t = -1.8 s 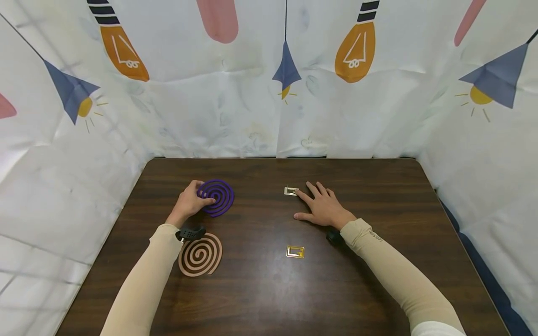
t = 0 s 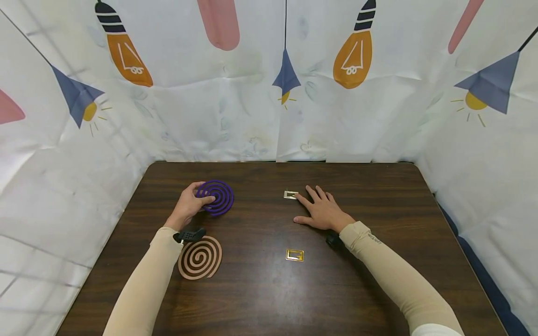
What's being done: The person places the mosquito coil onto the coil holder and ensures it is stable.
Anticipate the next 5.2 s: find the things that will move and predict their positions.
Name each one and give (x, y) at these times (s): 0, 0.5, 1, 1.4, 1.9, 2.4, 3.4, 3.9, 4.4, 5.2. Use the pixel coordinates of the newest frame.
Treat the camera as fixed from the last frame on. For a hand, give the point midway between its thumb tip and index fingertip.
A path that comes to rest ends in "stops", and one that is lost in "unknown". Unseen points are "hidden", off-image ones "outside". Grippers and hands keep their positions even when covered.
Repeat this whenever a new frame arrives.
purple spiral mosquito coil: (215, 198) (216, 197) (220, 195) (223, 194) (228, 192) (234, 192) (243, 189) (248, 187) (253, 186) (261, 186)
left hand: (200, 191) (201, 190) (205, 190) (208, 188) (215, 187) (220, 186) (229, 183) (234, 181) (240, 179) (248, 180)

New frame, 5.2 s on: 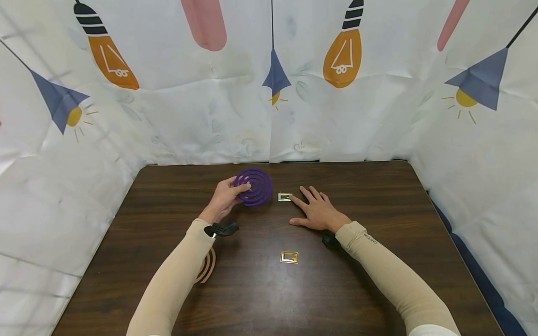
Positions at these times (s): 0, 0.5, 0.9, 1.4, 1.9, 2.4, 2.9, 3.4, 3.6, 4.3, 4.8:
purple spiral mosquito coil: (253, 188) (258, 187) (263, 187) (266, 187) (270, 186) (272, 187) (275, 189) (278, 190) stops
left hand: (240, 182) (246, 181) (250, 181) (254, 181) (258, 181) (261, 182) (264, 183) (265, 184) stops

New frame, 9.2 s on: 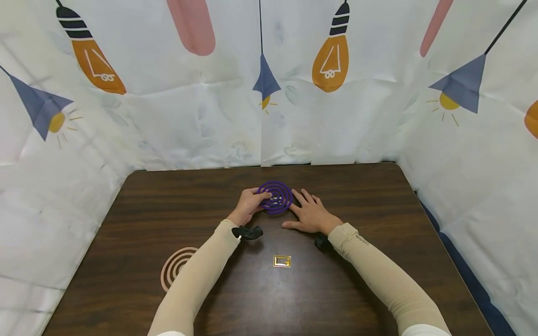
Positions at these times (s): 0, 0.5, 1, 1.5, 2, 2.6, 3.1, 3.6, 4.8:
left hand: (263, 194) (263, 194) (262, 195) (255, 196) (249, 198) (238, 202) (231, 203) (223, 205) (194, 215)
right hand: (275, 213) (278, 217) (281, 219) (284, 220) (285, 222) (287, 228) (288, 234) (291, 241) (287, 259)

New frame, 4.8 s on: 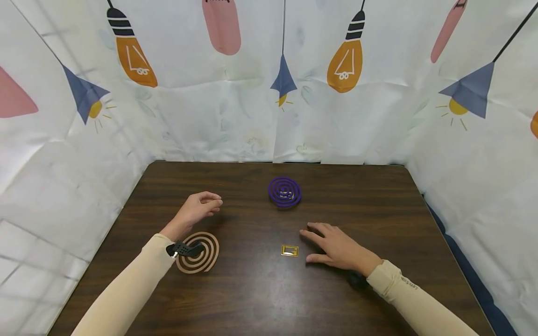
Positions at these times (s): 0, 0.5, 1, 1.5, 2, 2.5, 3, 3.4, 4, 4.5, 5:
tan spiral mosquito coil: (198, 253) (198, 253) (198, 253) (198, 253) (198, 253) (198, 253) (198, 253) (198, 252) (203, 248) (206, 242) (209, 237)
left hand: (211, 201) (199, 211) (190, 221) (185, 226) (185, 231) (184, 237) (182, 242) (182, 244) (186, 241) (191, 232) (196, 230)
right hand: (296, 248) (293, 255) (291, 261) (292, 261) unknown

